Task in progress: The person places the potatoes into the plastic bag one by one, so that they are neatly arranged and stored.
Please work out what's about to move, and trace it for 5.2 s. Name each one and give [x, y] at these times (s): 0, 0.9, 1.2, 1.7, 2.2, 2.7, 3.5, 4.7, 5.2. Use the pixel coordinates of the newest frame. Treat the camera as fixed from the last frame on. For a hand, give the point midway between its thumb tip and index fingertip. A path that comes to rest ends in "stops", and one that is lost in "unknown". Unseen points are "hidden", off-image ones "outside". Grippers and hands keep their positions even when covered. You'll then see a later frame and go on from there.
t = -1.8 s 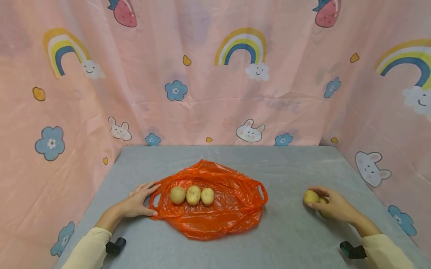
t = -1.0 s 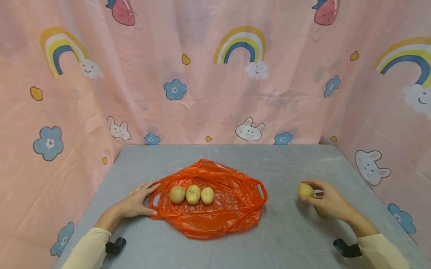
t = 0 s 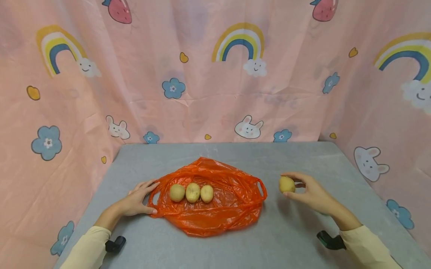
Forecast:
round yellow potato: [287, 185] [266, 184] [257, 188] [245, 193] [235, 193] [226, 192] [222, 193] stops
right hand: [286, 183] [266, 182] [258, 185] [247, 191] [237, 192] [228, 191] [224, 191] stops

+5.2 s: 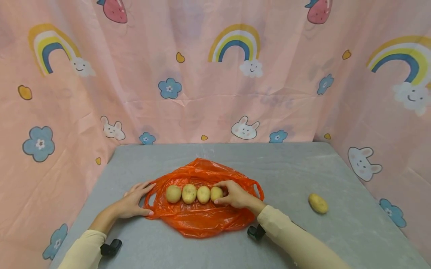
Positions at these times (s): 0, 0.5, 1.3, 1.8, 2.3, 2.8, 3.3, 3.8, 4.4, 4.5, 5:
right hand: [219, 193] [219, 193] [225, 184] [241, 176] [271, 169] [291, 170] [309, 172] [318, 193] [318, 201] stops

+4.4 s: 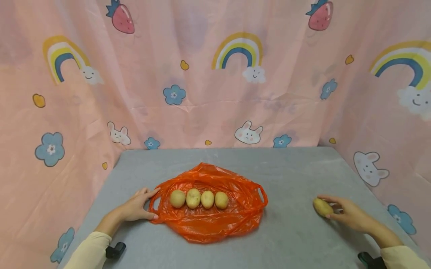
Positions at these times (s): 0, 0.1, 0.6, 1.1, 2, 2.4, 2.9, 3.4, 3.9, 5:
oval yellow potato: [323, 208] [323, 208] [320, 207] [316, 204] [288, 192] [277, 187] [252, 190] [236, 194] [236, 198] [236, 199]
right hand: [324, 206] [325, 206] [322, 206] [317, 203] [290, 189] [280, 186] [255, 190] [240, 193] [240, 197] [240, 198]

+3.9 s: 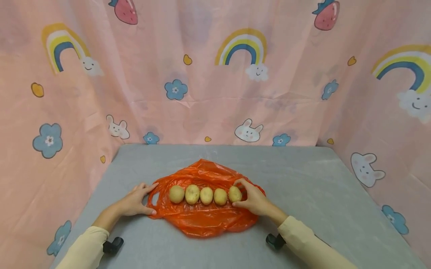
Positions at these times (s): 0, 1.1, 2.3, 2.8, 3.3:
right hand: [239, 194] [239, 195] [239, 194] [241, 190] [244, 184]

